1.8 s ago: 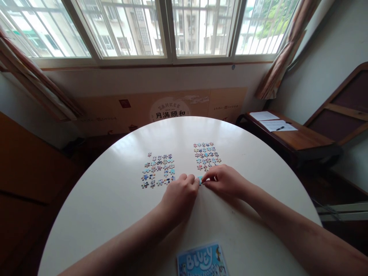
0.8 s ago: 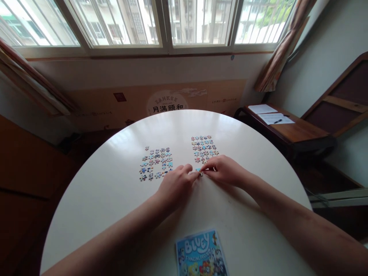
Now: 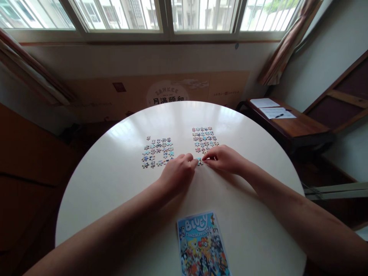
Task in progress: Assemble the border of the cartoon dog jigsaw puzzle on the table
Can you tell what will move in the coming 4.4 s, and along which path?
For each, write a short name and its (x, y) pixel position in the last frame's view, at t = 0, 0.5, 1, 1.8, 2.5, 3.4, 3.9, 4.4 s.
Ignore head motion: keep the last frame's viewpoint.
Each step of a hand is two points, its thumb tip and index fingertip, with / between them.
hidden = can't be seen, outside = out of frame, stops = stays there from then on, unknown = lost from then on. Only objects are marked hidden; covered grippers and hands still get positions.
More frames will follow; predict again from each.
pale multicolored puzzle piece: (170, 149) (170, 149) hidden hidden (189, 172) (199, 166) stops
left hand: (191, 167)/(194, 167) (190, 181)/(193, 185) (167, 153)/(171, 153) (180, 161)/(184, 161) (186, 173)/(189, 174) (197, 168)/(200, 165) stops

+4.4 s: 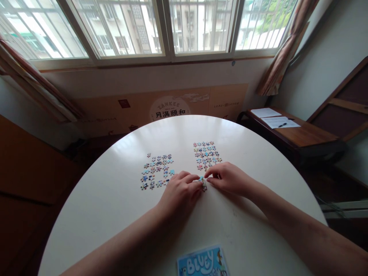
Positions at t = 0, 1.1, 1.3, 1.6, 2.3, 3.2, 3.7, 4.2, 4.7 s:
pinkish blue puzzle piece: (149, 155) (149, 155) (149, 155) (149, 155) (149, 155) (149, 155) (149, 155) (147, 159) (146, 163)
left hand: (201, 189)/(205, 188) (196, 193)/(203, 192) (197, 193)/(204, 194) (196, 191)/(200, 192) (200, 188)/(201, 190) (141, 147)/(139, 160) (131, 155)/(136, 154) (136, 161)/(148, 159) (137, 163)/(148, 163)
right hand: (210, 180)/(205, 180) (211, 184)/(208, 186) (211, 186)/(208, 189) (211, 187)/(210, 188) (211, 180)/(207, 182) (214, 172)/(211, 172) (209, 178)/(207, 179) (209, 180)/(206, 182) (208, 182)/(205, 183)

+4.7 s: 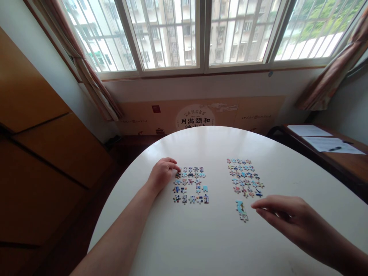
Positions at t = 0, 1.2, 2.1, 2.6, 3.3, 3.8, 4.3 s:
left hand: (170, 168)/(180, 170) (164, 164)/(170, 166) (165, 168)/(171, 169) (166, 167)/(172, 170) (167, 166)/(172, 171) (173, 170)/(175, 175) (175, 192)/(182, 197)

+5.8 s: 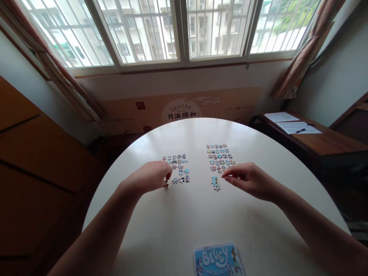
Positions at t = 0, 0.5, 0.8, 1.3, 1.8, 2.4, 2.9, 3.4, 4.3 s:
dark patterned puzzle piece: (166, 184) (201, 194) (204, 204) (201, 208) (206, 206) (218, 195) (219, 188) stops
left hand: (164, 186)/(166, 183) (197, 195)/(195, 194) (203, 200)/(213, 204) (189, 198)/(191, 203) (199, 208)/(200, 213) (214, 196)/(216, 196) (215, 190)/(218, 190) (215, 190)/(217, 190) (212, 190)/(215, 190)
right hand: (227, 180)/(222, 181) (225, 181)/(220, 182) (224, 182)/(220, 183) (226, 181)/(221, 182) (225, 181)/(221, 182) (223, 179)/(219, 180) (221, 181)/(218, 181) (221, 186)/(218, 182) (221, 186)/(218, 182)

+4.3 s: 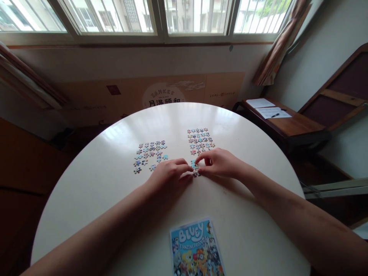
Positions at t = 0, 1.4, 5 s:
left hand: (190, 174)/(193, 174) (189, 172)/(194, 175) (131, 141)/(138, 141)
right hand: (199, 170)/(197, 167) (201, 173)/(204, 172) unknown

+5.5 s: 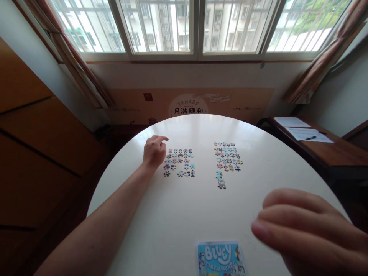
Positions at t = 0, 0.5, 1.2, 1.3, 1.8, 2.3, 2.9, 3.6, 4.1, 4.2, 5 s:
dark blue puzzle piece: (185, 151) (185, 151) (185, 151) (185, 151) (185, 151) (185, 151) (184, 144) (193, 135) (215, 174) (214, 177) (217, 184)
left hand: (161, 143)/(168, 141) (151, 143)/(156, 142) (154, 144)/(159, 143) (155, 143)/(159, 143) (159, 144)/(166, 143) (175, 146)/(183, 149) (183, 142)/(186, 142) (193, 137)/(190, 137) (215, 178)/(209, 169) (215, 178)/(210, 168) (218, 183)/(215, 177)
right hand: (263, 239)/(248, 231) (247, 177)/(244, 182) (236, 178)/(234, 183) (236, 178)/(234, 183) (237, 178)/(235, 182) (236, 177)/(234, 181) (235, 176)/(233, 180) (240, 172)/(236, 175) (233, 180)/(225, 178) (229, 181)/(225, 171) (221, 189)/(219, 185)

